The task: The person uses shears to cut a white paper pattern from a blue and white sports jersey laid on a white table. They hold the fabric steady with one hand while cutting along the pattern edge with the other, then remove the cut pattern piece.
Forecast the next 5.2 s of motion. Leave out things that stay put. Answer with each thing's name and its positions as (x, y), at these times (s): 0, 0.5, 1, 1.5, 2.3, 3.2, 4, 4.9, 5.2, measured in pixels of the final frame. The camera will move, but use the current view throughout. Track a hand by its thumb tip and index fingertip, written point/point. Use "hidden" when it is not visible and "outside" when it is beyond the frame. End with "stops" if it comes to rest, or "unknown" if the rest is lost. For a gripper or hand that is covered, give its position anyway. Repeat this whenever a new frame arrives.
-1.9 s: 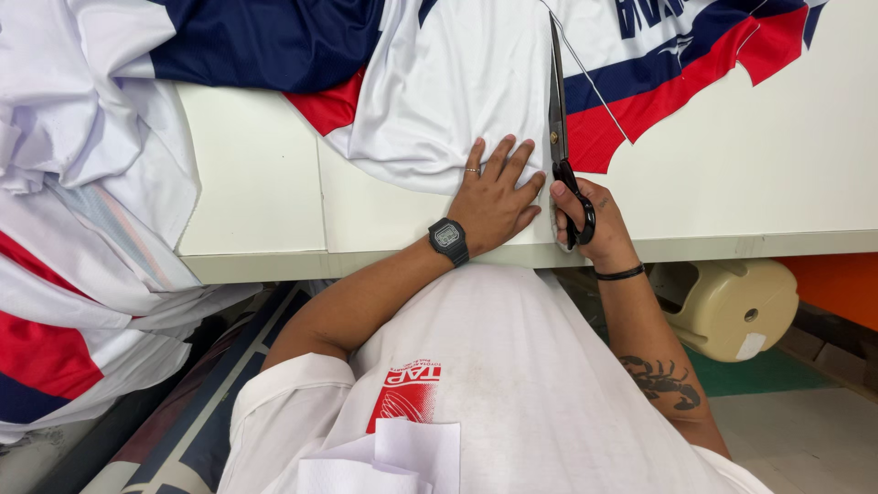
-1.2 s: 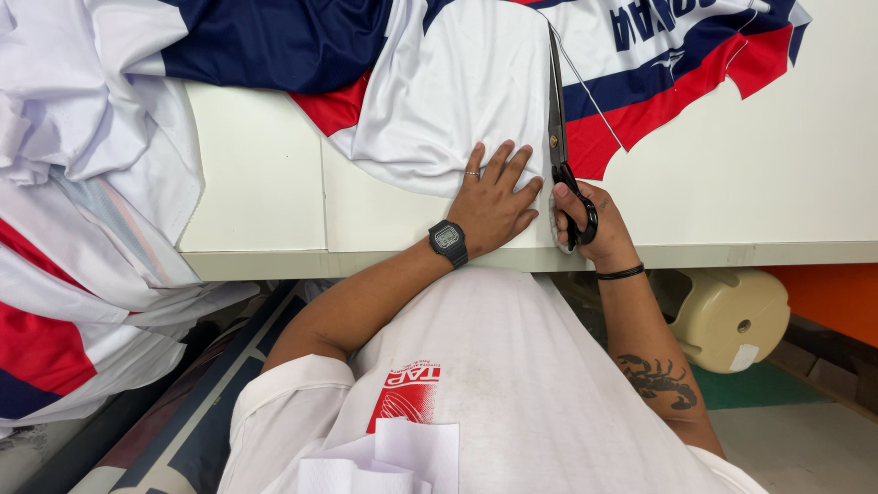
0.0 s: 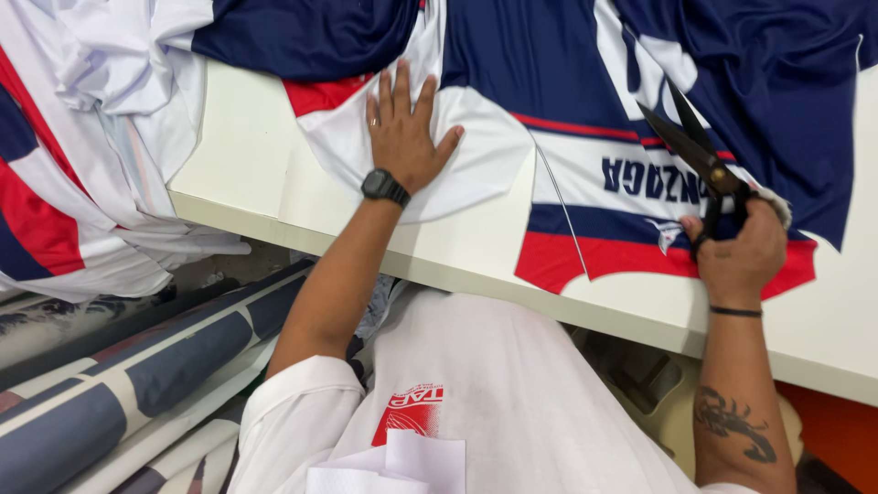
black-handled tailor's shears: (713, 172) (690, 224) (651, 328) (556, 323) (576, 270) (592, 256) (608, 243) (595, 234) (595, 233)
navy, white and red jersey fabric: (549, 89) (550, 95) (541, 129) (530, 173) (553, 202) stops
left hand: (459, 129)/(429, 76) outside unknown
right hand: (685, 224)/(746, 207) (638, 265)/(705, 252) (602, 370)/(641, 353) (564, 377)/(559, 366) (583, 320)/(587, 325) (605, 308)/(622, 314) (625, 298)/(648, 300) (616, 286)/(638, 294) (612, 283)/(635, 289)

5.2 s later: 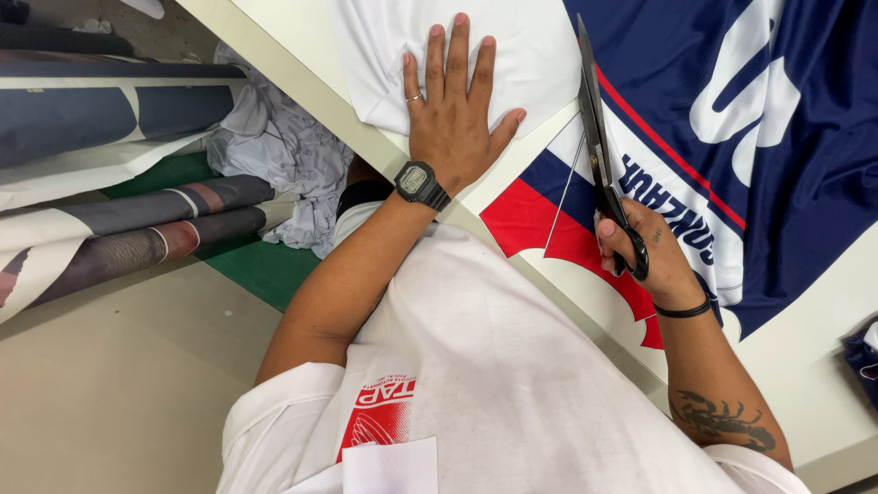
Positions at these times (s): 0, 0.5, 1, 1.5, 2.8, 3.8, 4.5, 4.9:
black-handled tailor's shears: (602, 162) (604, 168) (613, 162) (612, 139) (612, 120) (646, 110) (823, 17) (704, 174)
navy, white and red jersey fabric: (638, 82) (638, 82) (638, 82) (638, 82) (638, 82) (638, 82) (659, 7) outside
left hand: (519, 111)/(486, 36) (519, 113)/(484, 38) (520, 116)/(483, 38) (521, 118)/(484, 41) (523, 123)/(488, 44) (521, 123)/(488, 44) outside outside
right hand: (598, 218)/(603, 237) (597, 222)/(607, 237) (613, 219)/(624, 235) (611, 195)/(626, 216) (618, 174)/(633, 198) (650, 163)/(672, 177) (766, 126)/(822, 102) (668, 217)/(736, 209)

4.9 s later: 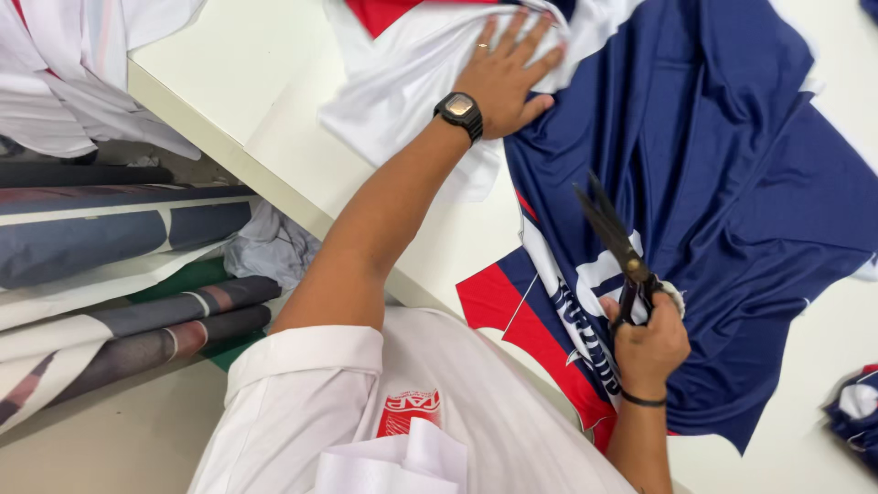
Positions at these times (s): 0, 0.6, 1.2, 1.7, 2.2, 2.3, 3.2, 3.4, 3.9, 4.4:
black-handled tailor's shears: (628, 261) (548, 260) (533, 216) (531, 214) (541, 213) (543, 213) (551, 196) (555, 198) (557, 193) (556, 185)
navy, white and red jersey fabric: (617, 144) (597, 173) (561, 160) stops
left hand: (549, 92)/(556, 37) (471, 151)/(438, 87) stops
right hand: (606, 295)/(656, 289) (558, 303)/(553, 309) (537, 255)/(537, 273) (534, 255)/(538, 275) (549, 255)/(561, 278) (551, 253)/(566, 278) (560, 233)/(569, 252) (562, 233)/(578, 252) (568, 230)/(588, 252) (569, 223)/(587, 244)

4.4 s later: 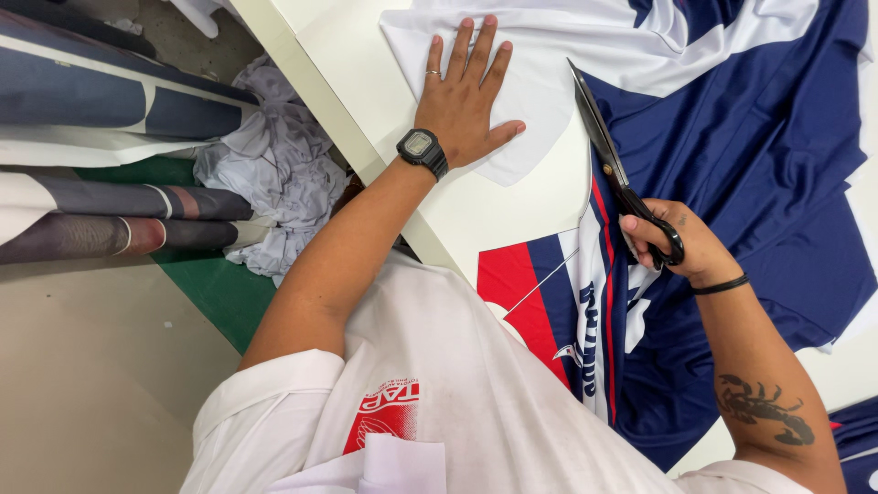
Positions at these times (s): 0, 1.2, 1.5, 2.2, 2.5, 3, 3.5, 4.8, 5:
black-handled tailor's shears: (615, 172) (641, 298) (615, 310) (868, 136) (771, 192) (613, 285) (584, 319) (418, 283) (416, 283)
navy, white and red jersey fabric: (658, 137) (641, 166) (696, 155) (716, 35) (762, 49) (703, 135) (637, 182) (553, 209) (548, 205)
left hand: (521, 123)/(507, 41) (545, 103)/(571, 58) outside outside outside (505, 152)/(549, 97) (464, 188)/(497, 134) (435, 268)/(445, 260) (436, 267)/(446, 259)
right hand: (623, 215)/(637, 239) (591, 295)/(616, 324) (579, 317)/(610, 330) (852, 133)/outside unknown

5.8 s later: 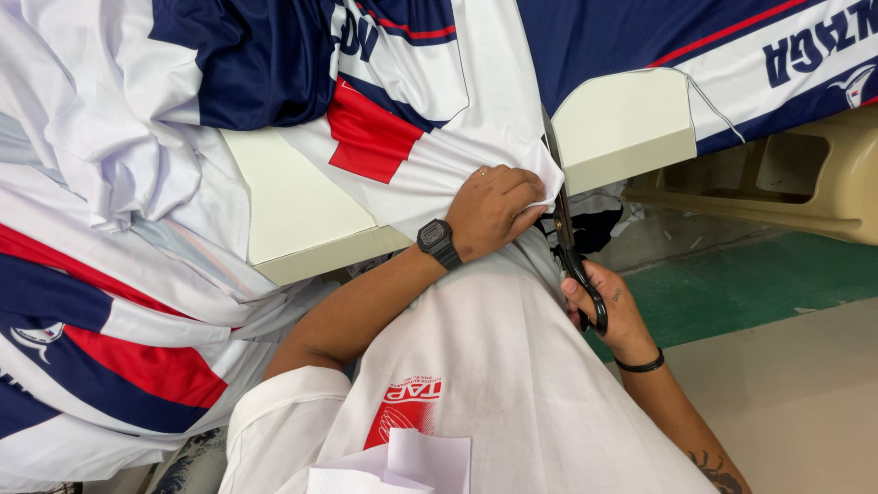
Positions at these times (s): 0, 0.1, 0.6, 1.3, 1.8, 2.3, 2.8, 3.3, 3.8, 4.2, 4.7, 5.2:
black-handled tailor's shears: (564, 226) (564, 226) (563, 215) (559, 216) (558, 215) (555, 205) (550, 187) (548, 180) (549, 183) (533, 136) (536, 140) (527, 94)
navy, white and red jersey fabric: (525, 69) (525, 68) (524, 66) (520, 65) (520, 59) (522, 48) (509, 22) stops
left hand: (542, 211)/(538, 199) (542, 211)/(538, 198) (541, 209)/(536, 198) (537, 206)/(533, 196) (521, 179)/(517, 168) (491, 107)/(484, 37) (487, 123)/(466, 51) (486, 122)/(464, 49) (485, 123)/(461, 46) (481, 122)/(455, 43) stops
right hand: (562, 279)/(565, 290) (564, 279)/(564, 290) (569, 268)/(561, 277) (559, 260)/(562, 277) (561, 263)/(564, 279) (562, 259)/(558, 272) (553, 237)/(557, 257) (549, 229)/(556, 248) (548, 231)/(558, 251) (543, 192)/(544, 215) (533, 192)/(545, 215) (537, 146)/(537, 172)

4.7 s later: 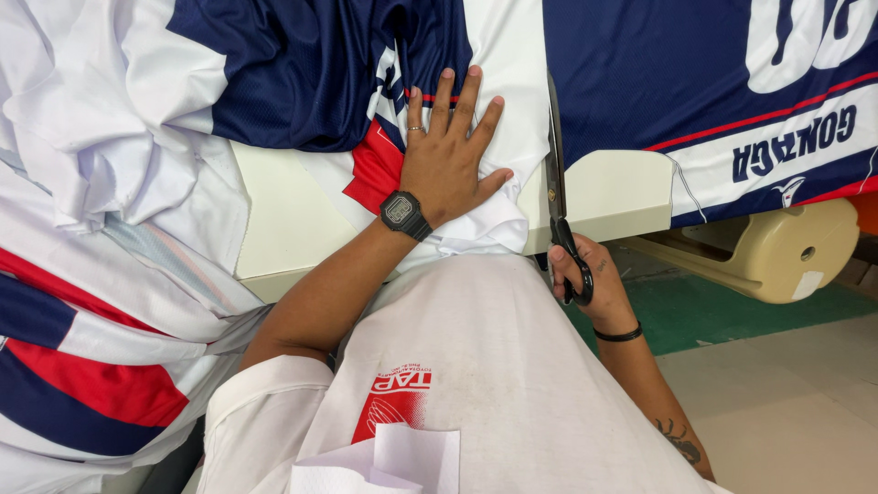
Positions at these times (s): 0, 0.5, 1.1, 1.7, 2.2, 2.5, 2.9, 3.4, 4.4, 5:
black-handled tailor's shears: (557, 199) (559, 159) (557, 147) (555, 112) (651, 33) (665, 84) (575, 185) (573, 112) (570, 75) (567, 40)
navy, white and red jersey fabric: (535, 82) (535, 82) (535, 82) (535, 82) (543, 46) (549, 48) (559, 73) (549, 49) stops
left hand: (510, 173)/(499, 97) (508, 172)/(499, 96) (507, 169)/(497, 93) (505, 169)/(495, 92) (502, 169)/(495, 91) (505, 169)/(496, 87) (499, 143)/(485, 65) (502, 144)/(484, 61) (535, 25)/outside outside
right hand: (552, 247)/(554, 266) (567, 209)/(553, 227) (564, 194)/(555, 218) (555, 159)/(555, 187) (609, 121)/(668, 95) (612, 158)/(657, 143) (583, 238)/(568, 246) (572, 161)/(568, 186) (578, 126)/(567, 157) (567, 85)/(563, 125)

